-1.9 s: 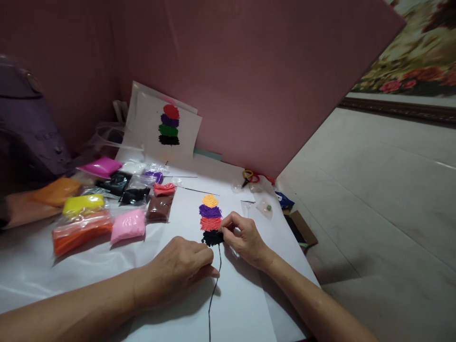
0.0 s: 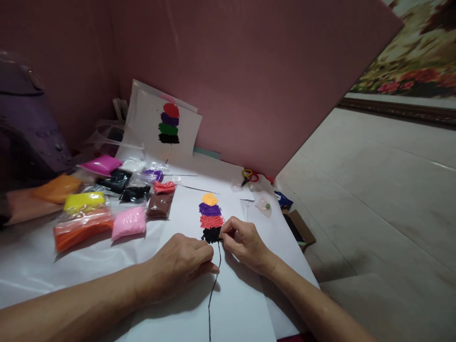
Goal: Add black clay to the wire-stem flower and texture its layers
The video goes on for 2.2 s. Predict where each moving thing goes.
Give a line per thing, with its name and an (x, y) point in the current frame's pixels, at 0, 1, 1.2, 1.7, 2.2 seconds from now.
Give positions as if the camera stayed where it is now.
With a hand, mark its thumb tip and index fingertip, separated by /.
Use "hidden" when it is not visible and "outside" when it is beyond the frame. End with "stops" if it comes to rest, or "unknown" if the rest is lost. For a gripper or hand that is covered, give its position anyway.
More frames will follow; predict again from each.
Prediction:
small bunch of toothpicks: (219, 237) (232, 229) (228, 235) (232, 233) (228, 234)
left hand: (218, 259)/(199, 270) (203, 233)/(191, 246) (202, 228)/(198, 235) (206, 230)/(200, 236) (207, 228)/(218, 232)
right hand: (228, 236)/(224, 239) (238, 227)/(236, 231) (236, 233)/(234, 239) (235, 228)/(234, 232) (231, 232)/(230, 237)

